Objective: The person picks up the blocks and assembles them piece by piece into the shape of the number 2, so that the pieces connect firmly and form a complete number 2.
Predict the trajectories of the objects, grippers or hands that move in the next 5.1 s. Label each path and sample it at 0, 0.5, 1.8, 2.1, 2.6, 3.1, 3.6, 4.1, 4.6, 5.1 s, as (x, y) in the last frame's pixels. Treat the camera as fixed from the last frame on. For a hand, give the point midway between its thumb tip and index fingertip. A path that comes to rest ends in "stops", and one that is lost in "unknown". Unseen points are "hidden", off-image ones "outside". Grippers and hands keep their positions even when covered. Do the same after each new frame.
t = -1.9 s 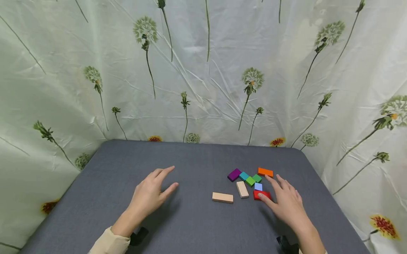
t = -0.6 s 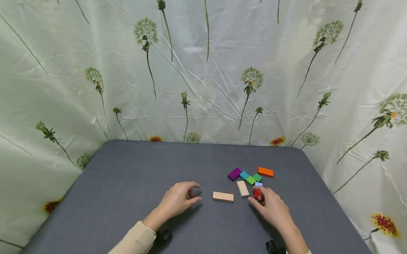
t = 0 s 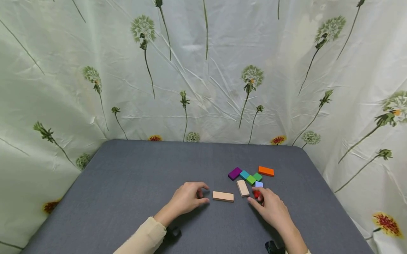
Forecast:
long plain wooden block: (223, 196) (223, 196) (223, 196) (223, 196) (223, 196) (222, 197) (214, 201) (204, 206) (200, 208) (200, 210)
left hand: (207, 197) (212, 198) (212, 197) (212, 197) (213, 197) (212, 198) (203, 203) (192, 210) (189, 212) (188, 213)

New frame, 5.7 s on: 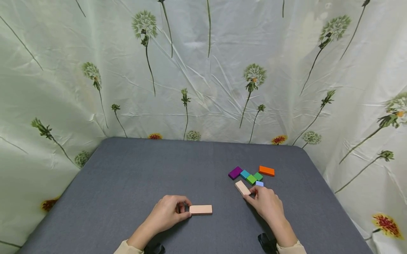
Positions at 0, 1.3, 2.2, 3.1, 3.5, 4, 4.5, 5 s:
short plain wooden block: (243, 188) (240, 199) (232, 205) (224, 210) stops
right hand: (246, 198) (245, 204) (237, 210) (229, 214) (228, 216) stops

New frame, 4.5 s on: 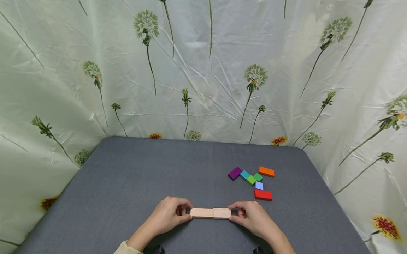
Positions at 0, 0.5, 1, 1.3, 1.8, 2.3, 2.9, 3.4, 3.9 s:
right hand: (227, 218) (226, 218) (226, 218) (226, 217) (227, 216) (237, 199) (243, 180) (240, 175) (237, 175)

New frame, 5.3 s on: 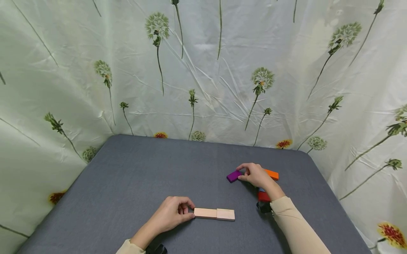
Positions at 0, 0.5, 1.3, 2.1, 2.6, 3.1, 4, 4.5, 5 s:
purple block: (234, 176) (231, 178) (225, 181) (215, 187) (211, 192) (208, 195) (202, 199) stops
right hand: (236, 175) (232, 177) (228, 181) (219, 186) (214, 189) (211, 193) (205, 197) stops

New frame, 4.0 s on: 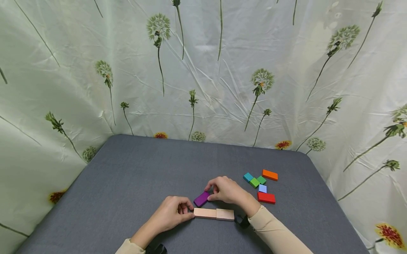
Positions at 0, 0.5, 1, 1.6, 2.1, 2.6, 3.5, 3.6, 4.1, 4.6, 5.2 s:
right hand: (204, 197) (202, 197) (201, 198) (201, 198) (201, 198) (201, 198) (205, 196) (206, 196) (215, 189) (232, 180) (252, 175)

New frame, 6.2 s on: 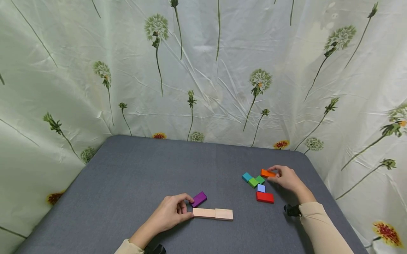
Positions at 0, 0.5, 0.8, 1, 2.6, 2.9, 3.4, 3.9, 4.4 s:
orange block: (268, 174) (269, 174) (269, 174) (269, 174) (256, 167) (252, 166) (244, 164) (236, 165) (233, 168)
right hand: (268, 176) (269, 177) (269, 177) (269, 177) (262, 170) (257, 168) (249, 166) (241, 167) (237, 169)

